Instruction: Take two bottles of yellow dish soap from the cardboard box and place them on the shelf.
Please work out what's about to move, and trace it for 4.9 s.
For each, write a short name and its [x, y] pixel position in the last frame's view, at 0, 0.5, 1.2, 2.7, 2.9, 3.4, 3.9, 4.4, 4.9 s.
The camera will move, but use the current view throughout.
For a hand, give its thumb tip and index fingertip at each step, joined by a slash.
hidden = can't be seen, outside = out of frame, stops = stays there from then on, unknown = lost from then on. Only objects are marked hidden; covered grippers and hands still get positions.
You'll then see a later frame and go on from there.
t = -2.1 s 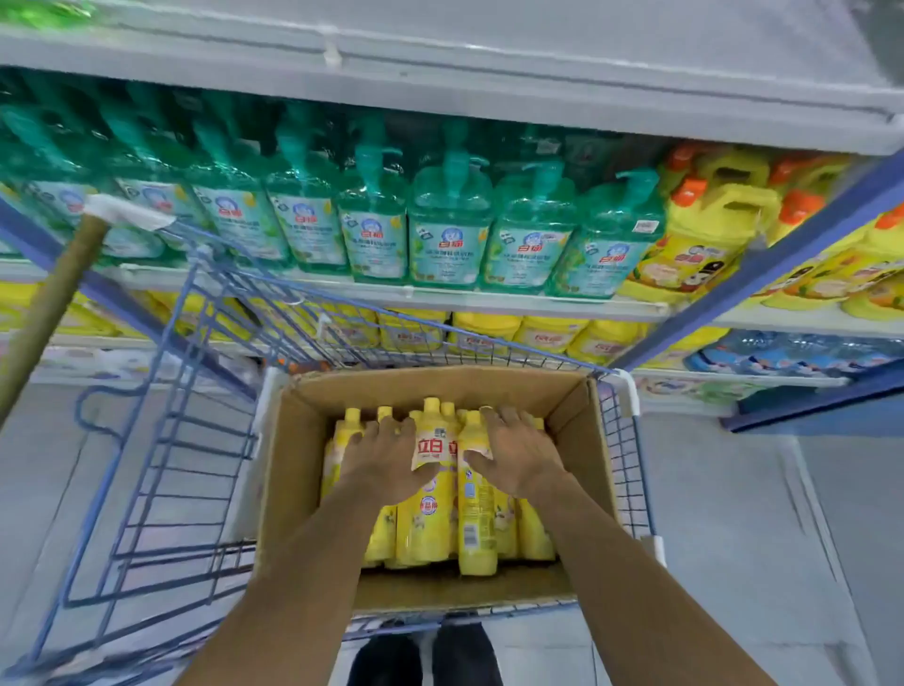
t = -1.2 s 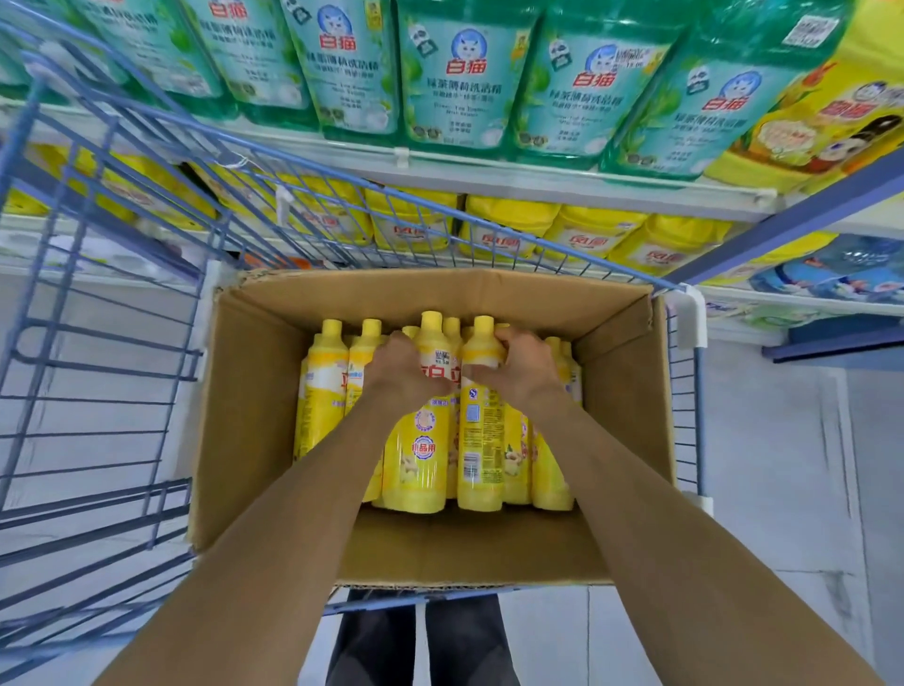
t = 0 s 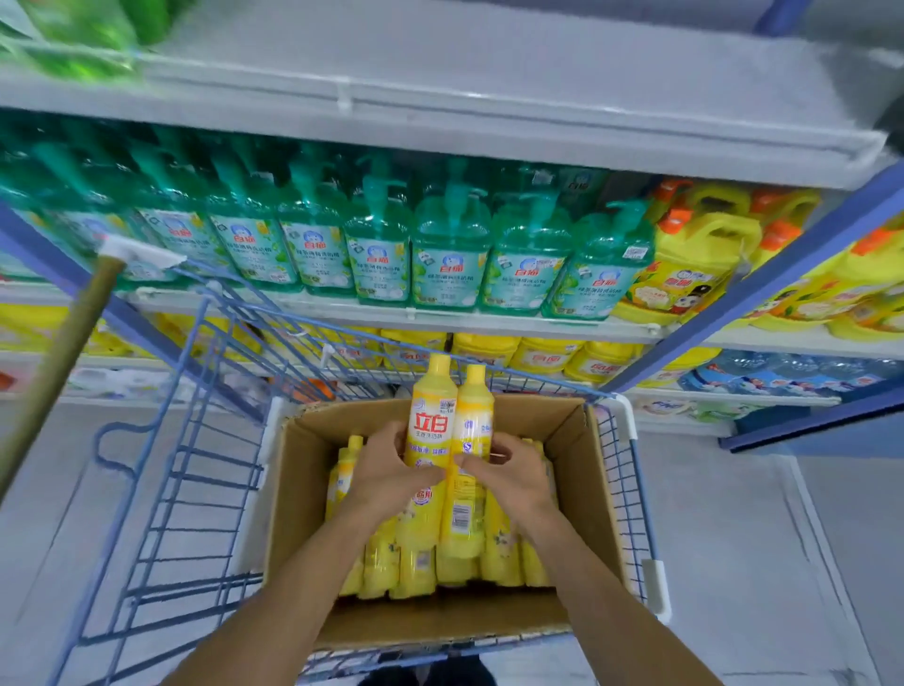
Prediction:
yellow dish soap bottle: [428, 450] [383, 66] outside outside outside outside stops
yellow dish soap bottle: [468, 461] [472, 102] outside outside outside outside outside stops
left hand: [445, 467]/[423, 431] [424, 156]/[373, 78] outside [406, 50]/outside [402, 37]/outside [411, 7]/outside outside outside outside
right hand: [455, 453]/[467, 437] [451, 131]/[478, 86] outside [410, 55]/[452, 23] [413, 46]/[447, 13] [421, 15]/outside outside stops

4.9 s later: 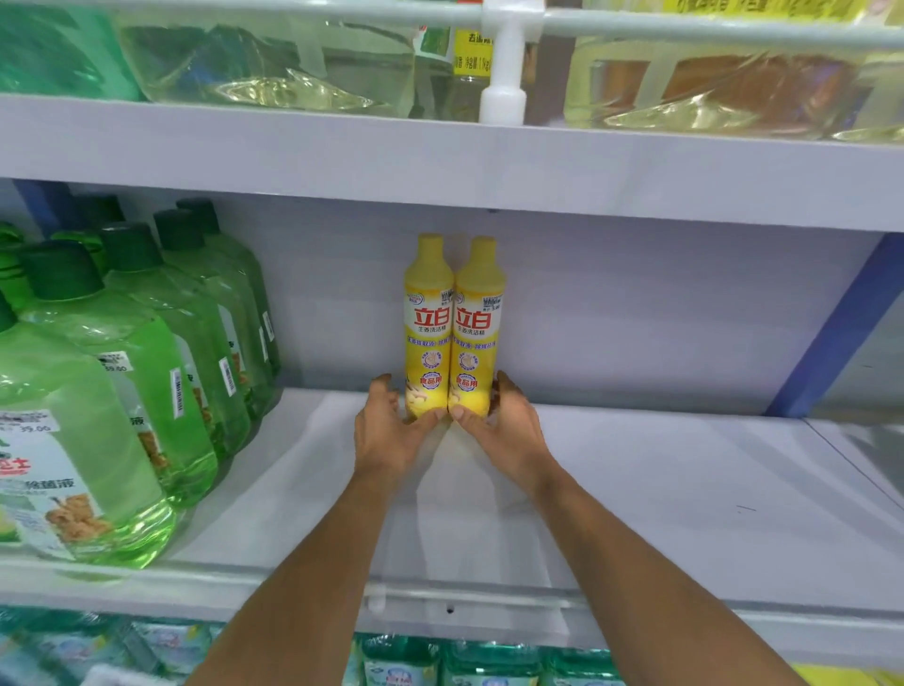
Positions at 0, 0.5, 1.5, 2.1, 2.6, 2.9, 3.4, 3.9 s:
yellow dish soap bottle: [428, 330] [435, 294] stops
yellow dish soap bottle: [476, 331] [479, 297] stops
left hand: [447, 410]/[398, 381] [438, 548]/[396, 497] outside outside outside outside outside outside
right hand: [453, 409]/[475, 386] [479, 529]/[509, 452] outside outside outside outside outside outside

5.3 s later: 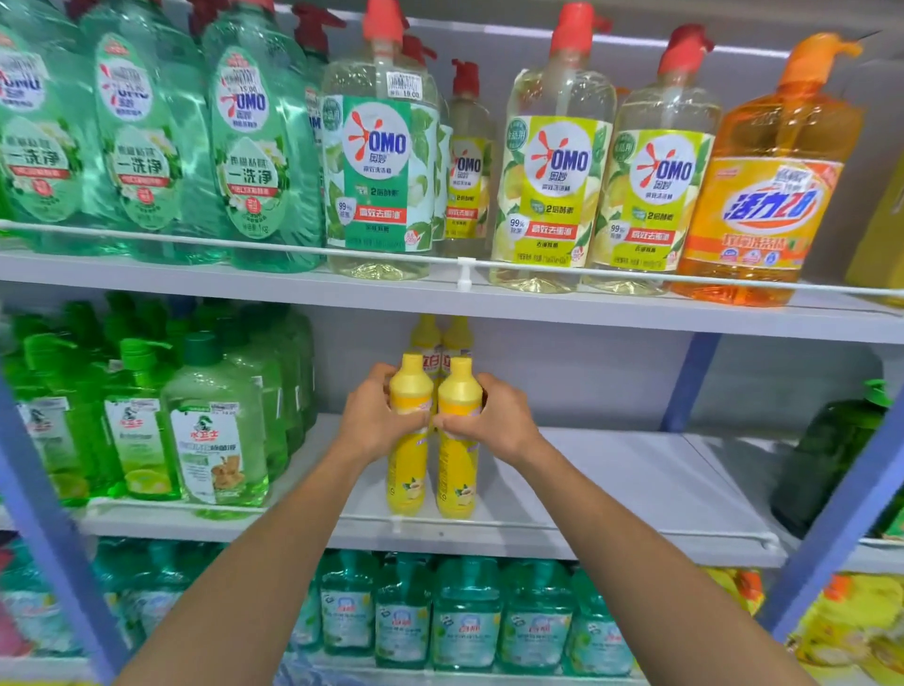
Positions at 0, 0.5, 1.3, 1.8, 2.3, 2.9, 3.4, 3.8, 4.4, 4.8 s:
yellow dish soap bottle: [408, 434] [418, 435] [416, 429] [422, 403] [423, 388] stops
yellow dish soap bottle: [458, 437] [461, 438] [458, 434] [459, 406] [458, 390] stops
left hand: [432, 426]/[406, 390] [431, 475]/[412, 444] [427, 475]/[413, 451] [435, 449]/[412, 435] [436, 442]/[416, 431] [437, 438]/[414, 425] [435, 436]/[413, 422] [433, 447]/[410, 428] [455, 563]/[423, 506] outside
right hand: [432, 425]/[455, 400] [436, 482]/[464, 450] [436, 497]/[463, 478] [438, 462]/[466, 451] [438, 445]/[462, 437] [437, 441]/[461, 434] [438, 441]/[462, 433] [441, 450]/[460, 442] [479, 552]/[500, 492] outside/[531, 683]

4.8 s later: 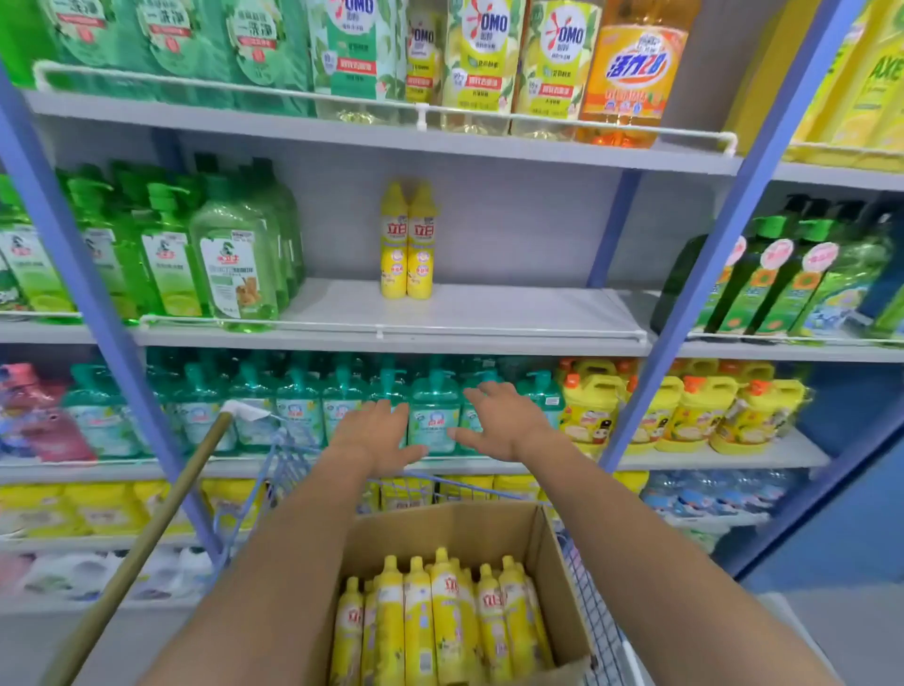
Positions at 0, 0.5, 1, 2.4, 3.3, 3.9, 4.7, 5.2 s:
yellow dish soap bottle: [390, 622] [390, 622] [390, 622] [389, 634] [403, 396] [406, 233] [393, 256] [393, 254]
yellow dish soap bottle: [449, 618] [449, 618] [449, 618] [448, 631] [439, 400] [438, 240] [426, 261] [426, 262]
left hand: [426, 451]/[402, 417] [423, 584]/[399, 559] [412, 572]/[386, 555] [405, 654]/[389, 633] [420, 418]/[404, 398] [417, 263]/[400, 240] [408, 292]/[388, 270] [405, 291]/[390, 275]
right hand: [450, 432]/[470, 391] [453, 561]/[474, 528] [446, 562]/[459, 538] [436, 638]/[450, 620] [428, 414]/[445, 391] [425, 257]/[447, 234] [405, 287]/[433, 269] [413, 309]/[430, 280]

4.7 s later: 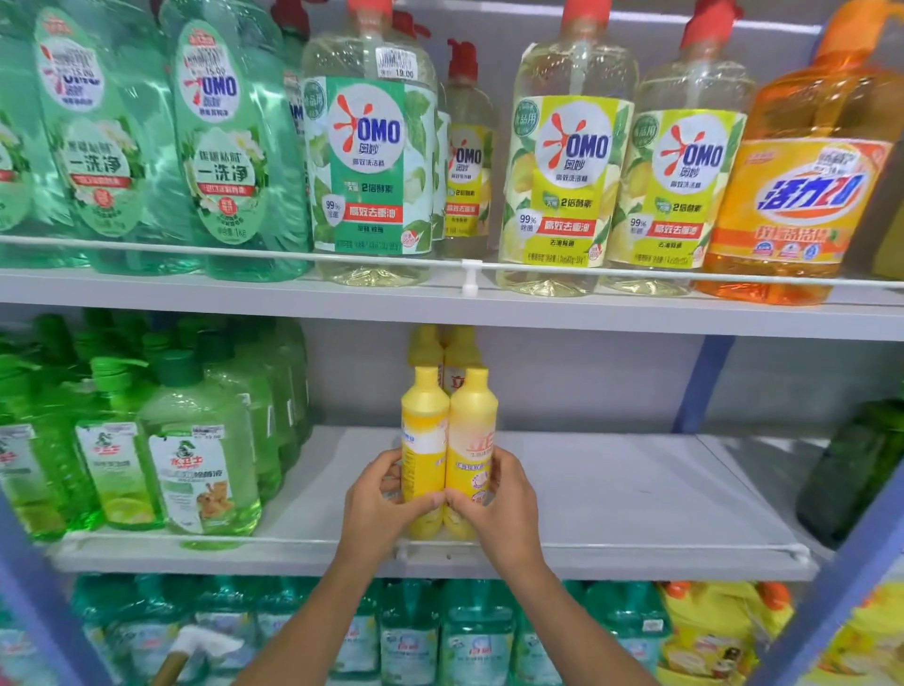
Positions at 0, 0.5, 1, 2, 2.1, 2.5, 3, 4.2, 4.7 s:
yellow dish soap bottle: [424, 453] [423, 452] [422, 443] [422, 408] [424, 408] [424, 407] [428, 407] [425, 351] [425, 351]
yellow dish soap bottle: [470, 454] [471, 453] [466, 447] [461, 411] [462, 411] [462, 409] [463, 407] [462, 354] [462, 354]
left hand: [445, 500]/[416, 458] [440, 501]/[418, 465] [429, 500]/[416, 466] [437, 466]/[417, 441] [438, 464]/[416, 439] [438, 464]/[414, 438] [439, 463]/[412, 439] outside outside
right hand: [440, 490]/[479, 451] [451, 519]/[475, 468] [439, 507]/[468, 480] [445, 474]/[465, 450] [445, 472]/[464, 449] [444, 470]/[464, 446] [443, 471]/[460, 451] outside outside

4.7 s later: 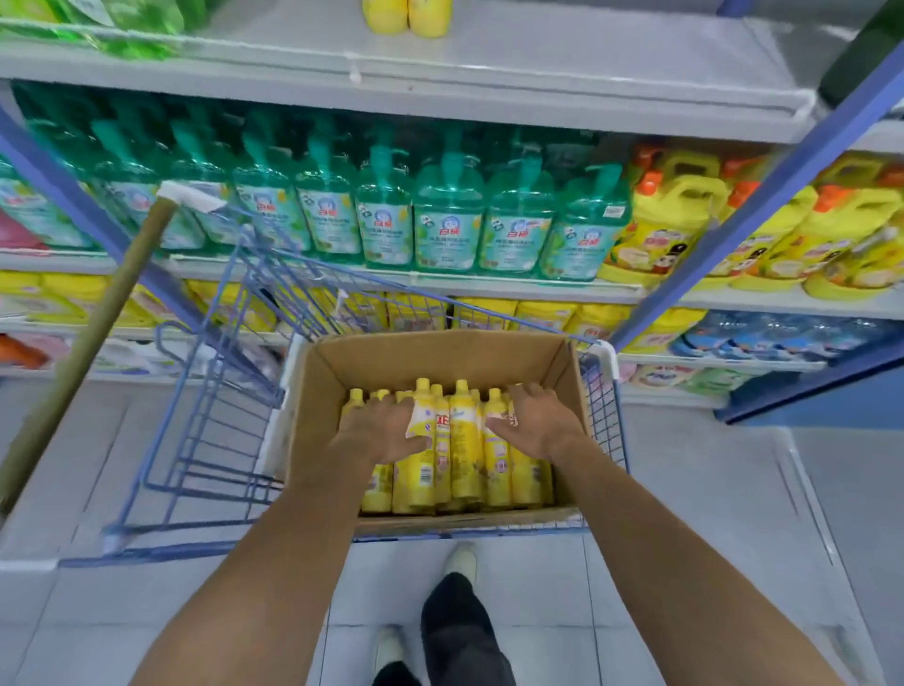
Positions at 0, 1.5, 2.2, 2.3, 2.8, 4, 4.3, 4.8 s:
yellow dish soap bottle: [420, 447] [424, 345] outside outside outside outside outside outside
yellow dish soap bottle: [465, 443] [472, 342] outside outside outside outside outside outside
left hand: [432, 438]/[408, 405] [445, 339]/[421, 303] outside outside outside outside outside outside
right hand: [491, 417]/[513, 388] [463, 328]/[484, 303] outside outside outside outside outside outside

